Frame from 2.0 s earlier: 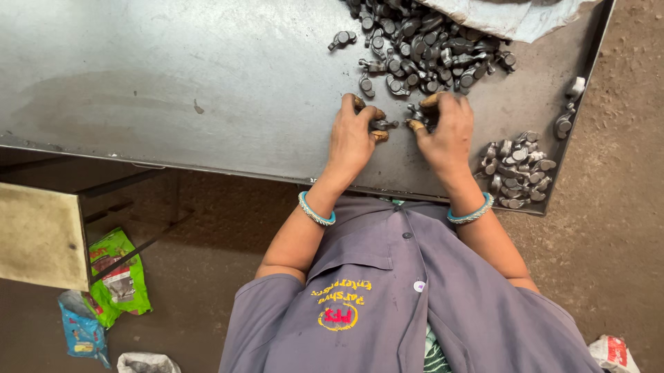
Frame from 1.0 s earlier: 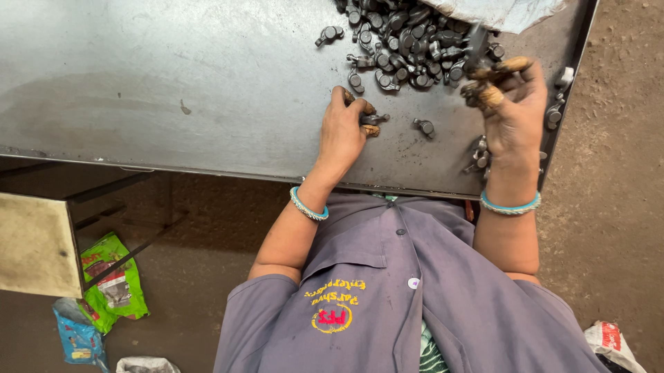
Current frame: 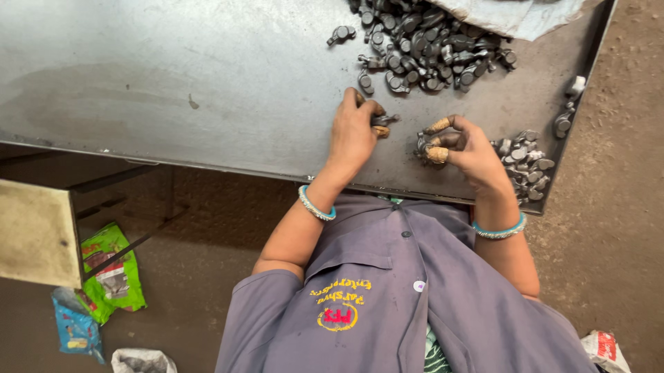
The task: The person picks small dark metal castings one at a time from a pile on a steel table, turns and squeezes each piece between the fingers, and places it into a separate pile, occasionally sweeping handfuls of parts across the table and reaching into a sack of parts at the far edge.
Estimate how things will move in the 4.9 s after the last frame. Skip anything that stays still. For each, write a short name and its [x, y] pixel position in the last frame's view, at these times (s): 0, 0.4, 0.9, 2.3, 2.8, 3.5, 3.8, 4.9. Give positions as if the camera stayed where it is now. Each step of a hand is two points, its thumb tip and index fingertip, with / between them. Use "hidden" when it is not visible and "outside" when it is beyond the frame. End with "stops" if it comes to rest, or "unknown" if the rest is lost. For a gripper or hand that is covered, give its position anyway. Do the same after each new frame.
small dark metal casting: [383, 120] [395, 123] [411, 129] hidden hidden hidden hidden hidden
small dark metal casting: [365, 83] [365, 83] [365, 83] [407, 121] [443, 127] hidden hidden hidden
left hand: [381, 127]/[379, 112] [380, 134]/[378, 107] [389, 137]/[385, 101] [368, 106]/[385, 57] [382, 140]/[390, 95] [374, 139]/[369, 101] [371, 137]/[363, 100] [356, 135]/[360, 98]
right hand: [432, 151]/[431, 129] [401, 133]/[407, 109] [425, 134]/[437, 108] [405, 130]/[408, 114] [459, 125]/[448, 116] [417, 111]/[429, 88] [415, 117]/[425, 105] [391, 129]/[387, 110]

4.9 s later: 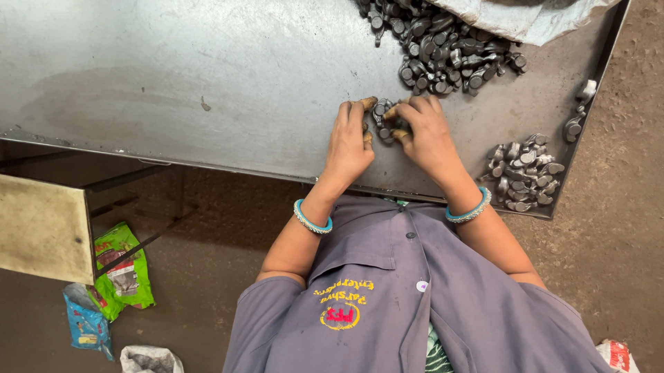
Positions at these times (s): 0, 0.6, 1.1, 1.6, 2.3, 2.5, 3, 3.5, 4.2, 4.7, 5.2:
small dark metal casting: [387, 131] [437, 128] hidden hidden hidden hidden hidden hidden hidden hidden hidden
small dark metal casting: [381, 109] [379, 107] [391, 101] [416, 137] hidden hidden hidden hidden hidden hidden hidden
small dark metal casting: hidden hidden [379, 133] [379, 133] [379, 133] [379, 135] [411, 138] [416, 130] hidden hidden hidden
small dark metal casting: hidden hidden hidden hidden hidden hidden hidden hidden [393, 123] [442, 132] hidden
left hand: [363, 138]/[368, 101] [385, 127]/[373, 95] [381, 115]/[366, 91] [396, 140]/[397, 118] [387, 154]/[382, 107] [380, 149]/[385, 118] [399, 144]/[401, 125] [404, 140]/[403, 107] [359, 109]/[351, 86] [374, 113]/[367, 87] [378, 117]/[376, 85]
right hand: [399, 132]/[395, 113] [446, 132]/[446, 114] [494, 93]/[514, 65] [425, 135]/[417, 126] [440, 88]/[455, 62] [419, 101]/[414, 71] [420, 148]/[427, 122] [431, 140]/[441, 129] [404, 124]/[393, 109] [452, 138]/[448, 118] [445, 94]/[465, 68]

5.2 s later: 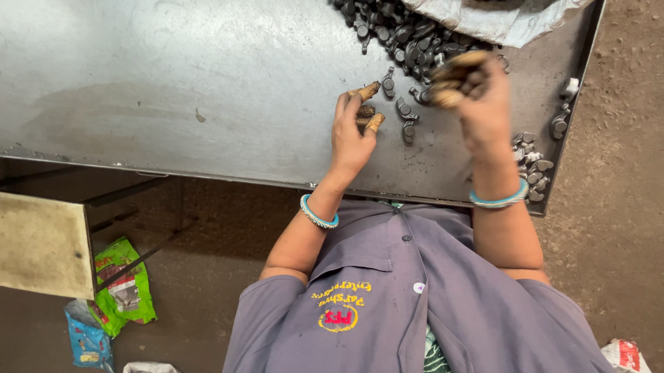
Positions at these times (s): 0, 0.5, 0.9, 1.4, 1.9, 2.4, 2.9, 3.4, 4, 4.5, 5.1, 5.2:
small dark metal casting: [388, 83] [390, 88] [393, 107] [390, 125] [389, 127] [390, 128] [389, 130] [389, 129] [394, 136] [401, 134] [410, 136] [408, 135]
small dark metal casting: [420, 95] [420, 95] [420, 95] [420, 95] [441, 124] [432, 148] hidden hidden hidden hidden hidden hidden
small dark metal casting: [405, 109] [419, 117] [443, 133] hidden hidden hidden hidden hidden hidden hidden hidden hidden
small dark metal casting: [409, 132] [409, 132] [409, 132] [409, 132] [409, 132] [409, 132] [409, 131] [444, 132] hidden hidden hidden hidden
left hand: [370, 122]/[366, 91] [374, 122]/[388, 77] [374, 136]/[394, 93] [374, 147]/[390, 113] [375, 150]/[387, 118] [378, 148]/[388, 116] [374, 149]/[387, 116] [378, 148]/[388, 116] [388, 145]/[386, 129] [384, 129]/[388, 113] [399, 125]/[395, 127] [400, 125]/[398, 127]
right hand: [433, 97]/[451, 71] [414, 125]/[434, 104] [457, 128]/[446, 121] [431, 111]/[432, 84] [445, 128]/[448, 112] [440, 150]/[430, 139] [402, 148]/[414, 127] [458, 136]/[449, 121] [455, 102]/[472, 83] [403, 139]/[414, 122] [423, 130]/[420, 128] [423, 129]/[426, 120]

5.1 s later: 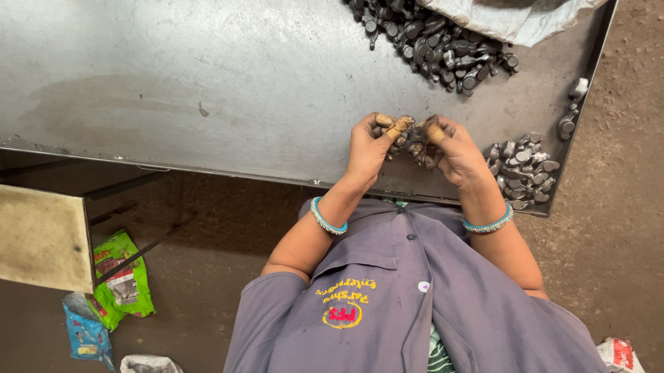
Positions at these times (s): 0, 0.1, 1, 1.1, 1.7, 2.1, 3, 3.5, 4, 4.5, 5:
handful of dark metal castings: hidden hidden hidden outside [330, 7] [362, 121] [368, 128] [368, 128] [358, 115] [346, 76] [344, 76]
small dark metal casting: hidden hidden hidden hidden hidden hidden hidden hidden hidden [394, 157] [424, 137]
right hand: [428, 128]/[424, 126] [428, 127]/[432, 119] [456, 152]/[439, 104] [458, 152]/[444, 105] [452, 150]/[448, 94] [453, 148]/[447, 92] [427, 159]/[427, 104] [425, 160]/[424, 120] [407, 152]/[416, 133] [439, 145]/[439, 138] [443, 141]/[457, 121]

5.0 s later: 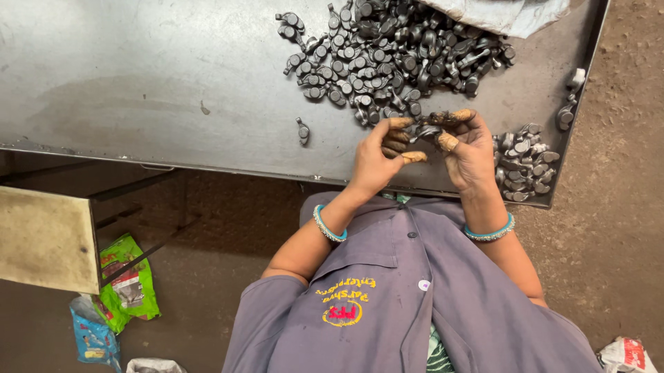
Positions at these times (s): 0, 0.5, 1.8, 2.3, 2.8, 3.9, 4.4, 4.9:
small dark metal casting: hidden hidden [431, 139] [446, 141] hidden hidden hidden hidden
small dark metal casting: hidden hidden [392, 154] [403, 149] [405, 150] [411, 148] [418, 138] hidden
left hand: [418, 153]/[407, 121] [406, 131]/[405, 128] [397, 166]/[387, 114] [404, 159]/[402, 113] [382, 139]/[387, 109] [405, 138]/[402, 137] [408, 131]/[411, 133] [378, 131]/[362, 112]
right hand: [443, 135]/[456, 115] [443, 131]/[439, 119] [426, 145]/[440, 134] [454, 138]/[446, 129] [428, 139]/[416, 115] [465, 126]/[460, 113] [432, 138]/[429, 129] [452, 104]/[467, 82]

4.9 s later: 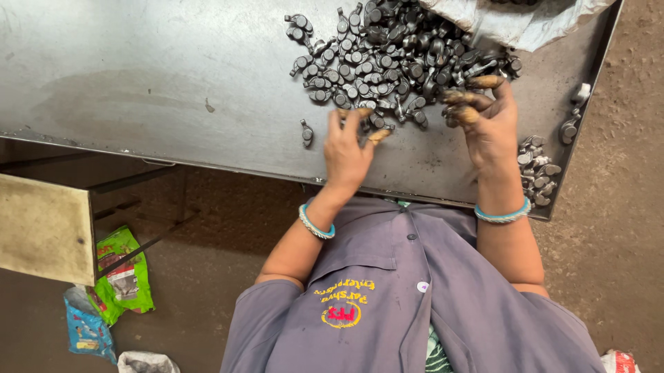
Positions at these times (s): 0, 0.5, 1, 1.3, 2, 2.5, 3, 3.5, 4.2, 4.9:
small dark metal casting: [418, 118] [434, 123] [420, 145] hidden hidden hidden hidden hidden hidden hidden
small dark metal casting: hidden hidden hidden hidden [398, 134] [398, 134] [410, 144] [438, 157] hidden hidden
small dark metal casting: hidden hidden hidden hidden [379, 143] [380, 150] [378, 148] [412, 149] [414, 141] hidden
small dark metal casting: hidden hidden hidden hidden [389, 128] [389, 128] [389, 128] [393, 128] [398, 128] [425, 143]
left hand: [380, 136]/[366, 117] [374, 135]/[360, 106] [376, 133]/[363, 107] [373, 135]/[363, 110] [391, 156]/[382, 131] [393, 161]/[382, 137] [391, 160]/[377, 137] [408, 161]/[404, 137] [392, 149]/[385, 128] [415, 131]/[414, 127]
right hand: [456, 113]/[472, 91] [432, 130]/[449, 111] [426, 146]/[429, 132] [414, 125]/[420, 89] [430, 141]/[430, 125] [431, 125]/[440, 96] [424, 155]/[427, 144] [451, 145]/[454, 130] [421, 152]/[434, 135] [439, 132]/[431, 130]

